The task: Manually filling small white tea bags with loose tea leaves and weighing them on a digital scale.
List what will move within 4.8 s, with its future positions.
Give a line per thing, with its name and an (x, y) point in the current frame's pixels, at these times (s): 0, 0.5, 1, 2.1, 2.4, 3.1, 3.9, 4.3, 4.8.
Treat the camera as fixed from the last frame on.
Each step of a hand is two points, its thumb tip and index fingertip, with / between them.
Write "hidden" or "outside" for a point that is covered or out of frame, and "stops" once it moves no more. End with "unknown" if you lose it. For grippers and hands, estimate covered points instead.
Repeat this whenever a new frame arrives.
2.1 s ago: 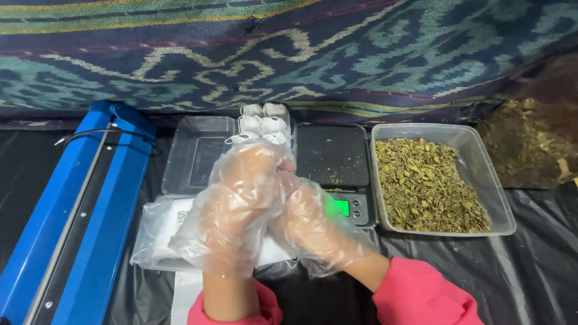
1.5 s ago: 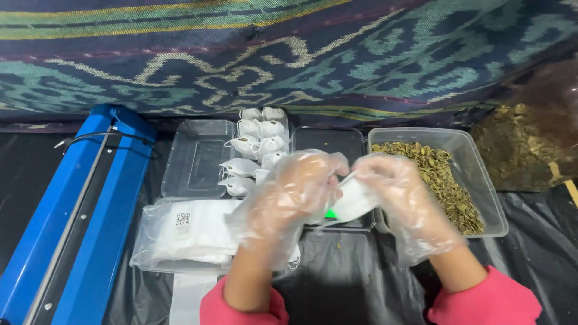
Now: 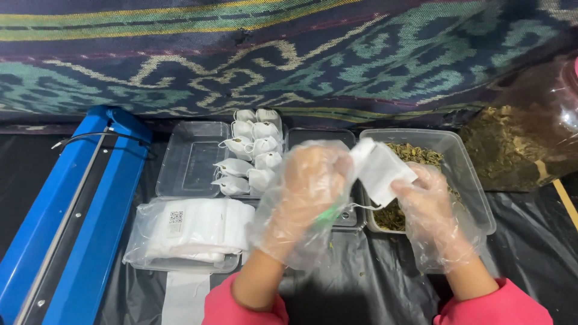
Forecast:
white drawstring tea bag: (361, 153) (335, 149) (353, 159) (393, 153) (390, 145) (391, 151) (396, 157) (400, 154) (414, 159)
white drawstring tea bag: (387, 175) hidden hidden (269, 236) stops
left hand: (348, 169)/(343, 176) (316, 149)/(312, 162) (321, 159)/(317, 162) (390, 161)/(389, 162) (396, 167)/(395, 163) (392, 171)/(387, 170) (385, 163)/(378, 182) (381, 153)/(379, 160) (420, 178)/(418, 136)
right hand: (393, 182)/(396, 175) (285, 257)/(284, 244) (310, 248)/(308, 248) (394, 169)/(397, 175) (394, 167)/(400, 172) (399, 175)/(400, 183) (393, 172)/(392, 168) (389, 164)/(389, 160) (415, 157)/(414, 158)

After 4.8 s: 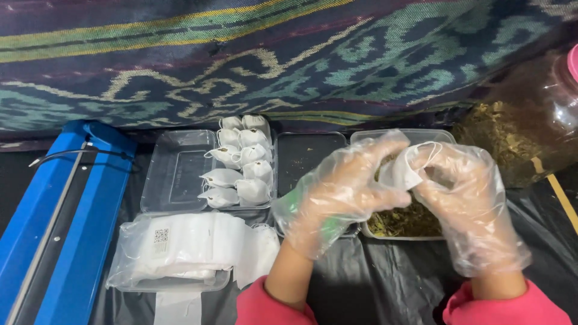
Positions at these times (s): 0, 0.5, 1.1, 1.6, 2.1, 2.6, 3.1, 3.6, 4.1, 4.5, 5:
white drawstring tea bag: (404, 170) (397, 170) (413, 173) (415, 170) (405, 155) (411, 159) (387, 143) (388, 145) (385, 142) (392, 150) (412, 172)
left hand: (410, 192)/(407, 143) (403, 191)/(399, 153) (404, 199)/(400, 158) (404, 194)/(392, 145) (418, 190)/(401, 132) (406, 181)/(396, 155) (380, 158)/(372, 127) (391, 164)/(381, 132) (389, 164)/(380, 128) (394, 172)/(380, 140) (411, 192)/(397, 168)
right hand: (405, 168)/(403, 168) (428, 175)/(409, 174) (446, 175)/(429, 163) (421, 165)/(424, 149) (432, 167)/(422, 153) (435, 188)/(418, 174) (410, 181)/(400, 170) (378, 213)/(382, 197) (392, 219)/(390, 202) (419, 194)/(412, 179) (427, 165)/(436, 151)

